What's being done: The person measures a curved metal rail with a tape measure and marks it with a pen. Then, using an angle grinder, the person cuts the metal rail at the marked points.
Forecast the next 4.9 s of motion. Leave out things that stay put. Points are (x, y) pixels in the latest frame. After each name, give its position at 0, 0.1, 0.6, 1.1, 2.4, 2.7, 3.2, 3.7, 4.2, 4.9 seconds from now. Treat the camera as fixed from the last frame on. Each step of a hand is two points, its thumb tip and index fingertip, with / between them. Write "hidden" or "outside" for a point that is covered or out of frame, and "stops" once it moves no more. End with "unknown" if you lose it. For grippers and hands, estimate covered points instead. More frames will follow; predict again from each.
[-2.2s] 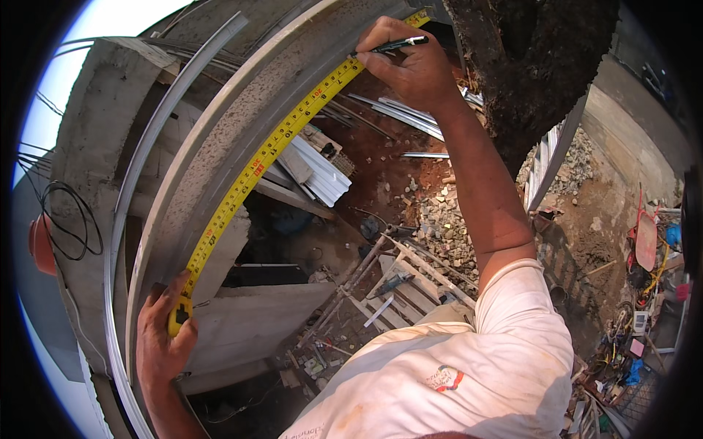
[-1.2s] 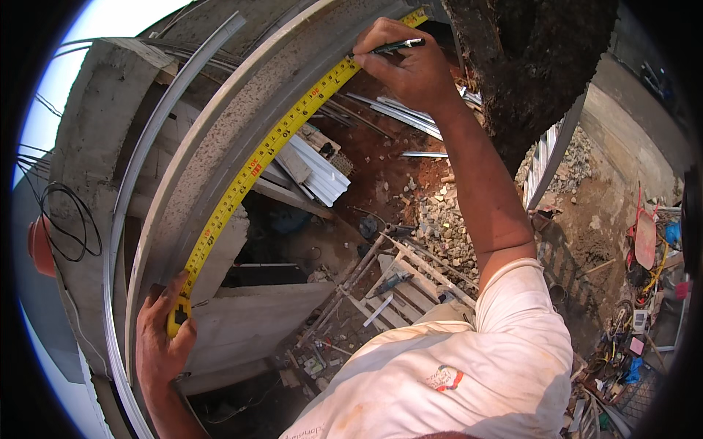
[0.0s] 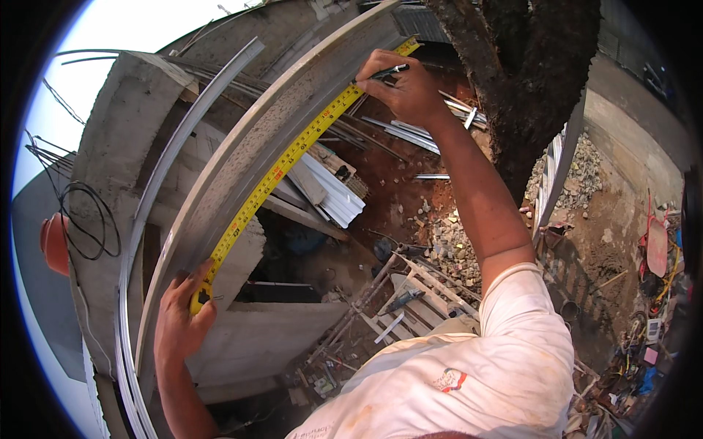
yellow tape measure: (201, 299) (202, 298) (282, 334) (324, 360) (326, 371) (327, 368) (326, 374) stops
dark marking pen: (383, 74) (390, 71) (512, 140) (395, 32) (368, 33) (368, 33) (403, 65) (388, 81) stops
left hand: (207, 310)/(206, 266) (208, 310)/(206, 264) (290, 339)/(293, 301) (332, 368)/(327, 341) (335, 371)/(331, 355) (336, 370)/(332, 355) (336, 372)/(332, 357) (331, 380)/(328, 363) (331, 374)/(327, 360) (331, 374)/(328, 359)
right hand: (358, 86)/(362, 82) (363, 81)/(365, 76) (506, 128)/(495, 120) (364, 40)/(362, 36) (341, 46)/(344, 43) (342, 48)/(344, 44) (371, 71)/(372, 68) (361, 88)/(362, 83) stops

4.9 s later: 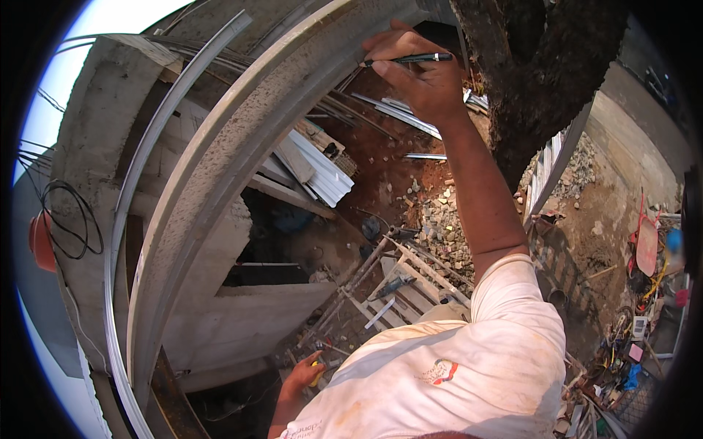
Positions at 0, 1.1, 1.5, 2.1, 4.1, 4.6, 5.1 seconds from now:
yellow tape measure: (317, 371) (357, 369) (361, 348) (385, 333) (389, 300) (418, 310) (465, 349)
dark marking pen: (408, 60) (438, 286) (410, 302) (405, 323) hidden hidden outside
left hand: (325, 368)/(321, 351) (360, 369)/(363, 359) (365, 351)/(362, 335) (395, 343)/(390, 318) (391, 304)/(393, 301) (420, 313)/(422, 310) (465, 354)/(465, 349)
right hand: (374, 65)/(373, 64) (441, 296)/(427, 274) (401, 310)/(404, 303) (391, 333)/(399, 331) unknown

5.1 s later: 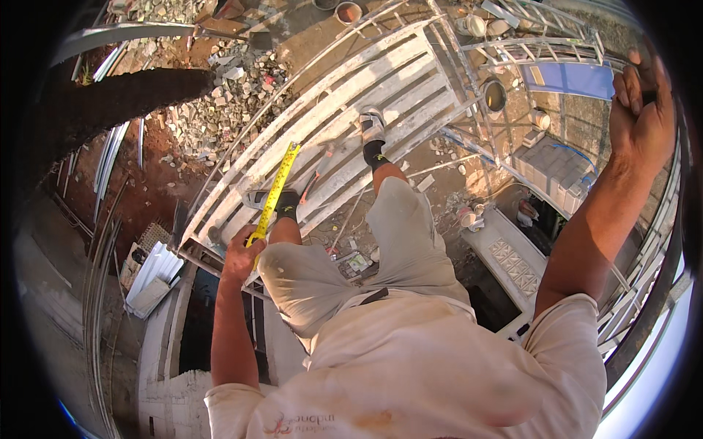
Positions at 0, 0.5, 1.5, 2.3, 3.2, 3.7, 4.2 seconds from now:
yellow tape measure: (256, 240) (309, 181) (304, 65) outside hidden hidden hidden
dark marking pen: (648, 97) (539, 142) (510, 117) hidden hidden hidden hidden
left hand: (262, 243)/(259, 235) (324, 191)/(312, 174) (345, 82)/(300, 60) (553, 407)/(435, 430) unknown
right hand: (623, 66)/(612, 42) (531, 137)/(529, 132) (505, 117)/(502, 113) unknown

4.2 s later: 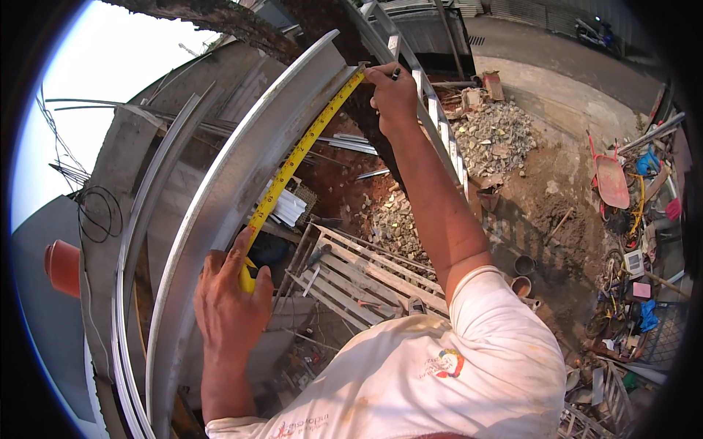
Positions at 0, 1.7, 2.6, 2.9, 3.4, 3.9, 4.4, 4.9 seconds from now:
dark marking pen: (394, 75) (335, 104) (390, 78) (409, 82) (347, 114) (341, 110) stops
right hand: (366, 71)/(372, 74) (321, 120)/(317, 118) (363, 67)/(358, 62) (395, 63)/(388, 61) (323, 122)/(324, 121) (318, 123)/(319, 121) (315, 126)/(319, 127) (313, 126)/(316, 126)

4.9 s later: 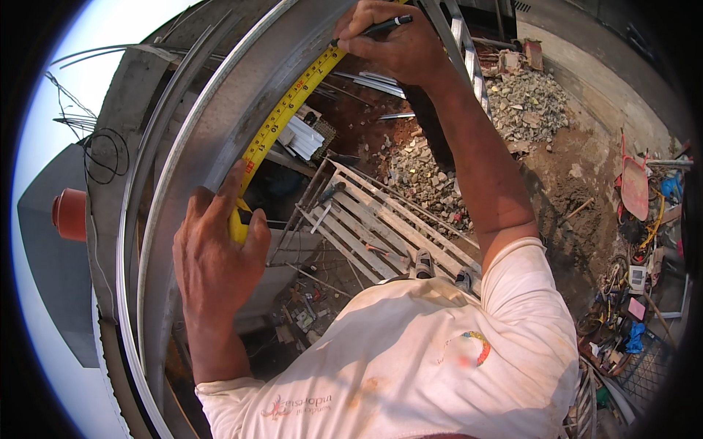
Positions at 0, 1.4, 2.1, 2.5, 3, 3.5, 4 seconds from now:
yellow tape measure: (239, 223) (240, 218) (214, 211) (192, 202) (191, 206) (197, 207) (197, 210)
dark marking pen: (375, 30) (429, 15) outside outside outside outside outside
left hand: (246, 222)/(236, 164) (249, 220)/(236, 165) (229, 210)/(211, 150) (201, 205)/(183, 144) (203, 205)/(186, 147) (209, 209)/(192, 151) (210, 210)/(190, 154)
right hand: (340, 48)/(344, 48) (405, 1)/(404, 1) outside outside outside outside (304, 2)/outside

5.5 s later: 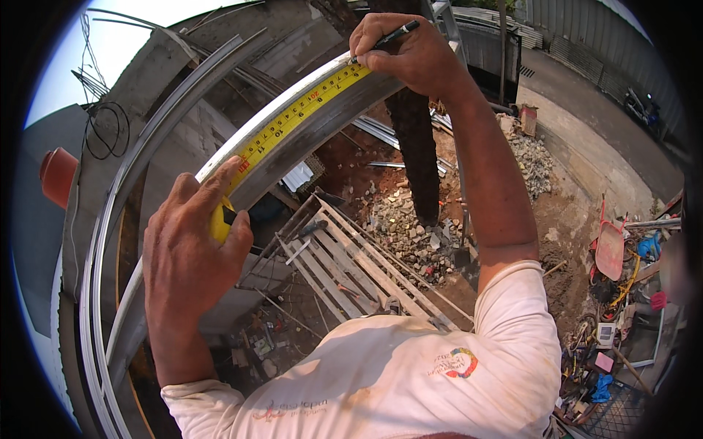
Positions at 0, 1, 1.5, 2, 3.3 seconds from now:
yellow tape measure: (223, 221) (225, 221) (226, 221) (227, 218) (357, 301)
dark marking pen: (386, 42) (386, 37) (384, 39) (393, 37) (479, 316)
left hand: (227, 222)/(228, 160) (230, 226)/(229, 161) (238, 223)/(231, 164) (236, 223)/(232, 161) (365, 310)/(366, 299)
right hand: (364, 60)/(361, 60) (363, 58)/(359, 58) (365, 60)/(358, 58) (366, 52)/(363, 51) (471, 314)/(469, 318)

